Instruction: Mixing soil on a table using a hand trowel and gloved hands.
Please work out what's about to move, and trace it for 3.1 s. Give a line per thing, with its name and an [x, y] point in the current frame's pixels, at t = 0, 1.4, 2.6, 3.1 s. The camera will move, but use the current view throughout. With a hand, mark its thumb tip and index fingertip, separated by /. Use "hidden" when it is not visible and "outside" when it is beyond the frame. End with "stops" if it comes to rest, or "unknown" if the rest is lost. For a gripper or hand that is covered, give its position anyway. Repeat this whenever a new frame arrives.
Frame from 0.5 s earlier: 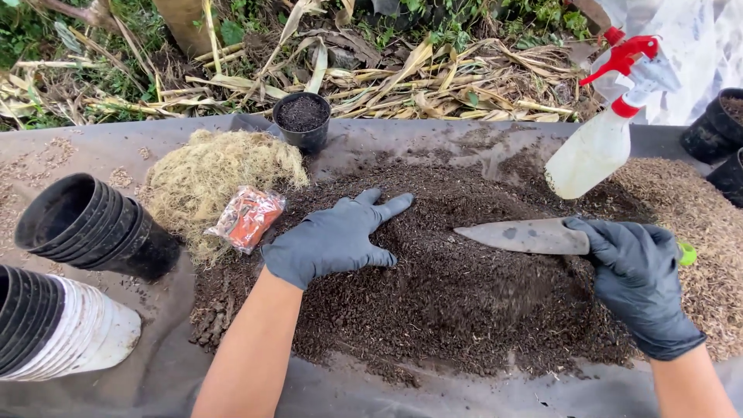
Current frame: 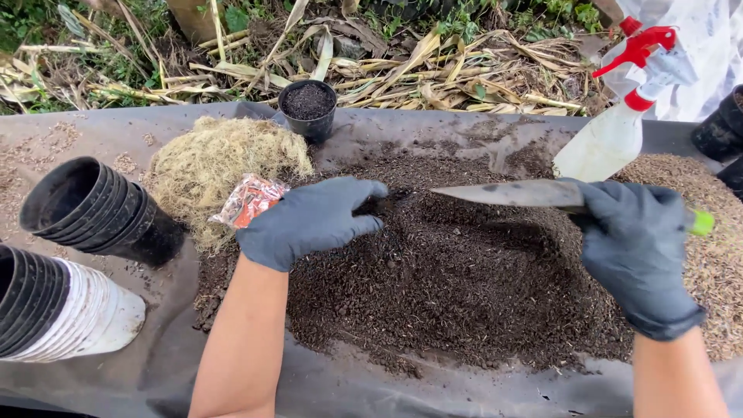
left hand: [380, 224]/[388, 192] [422, 199]/[431, 158] [423, 213]/[450, 201] [431, 214]/[447, 202]
right hand: [575, 199]/[574, 189] [587, 197]/[578, 174] [578, 196]/[571, 174] [575, 194]/[569, 175]

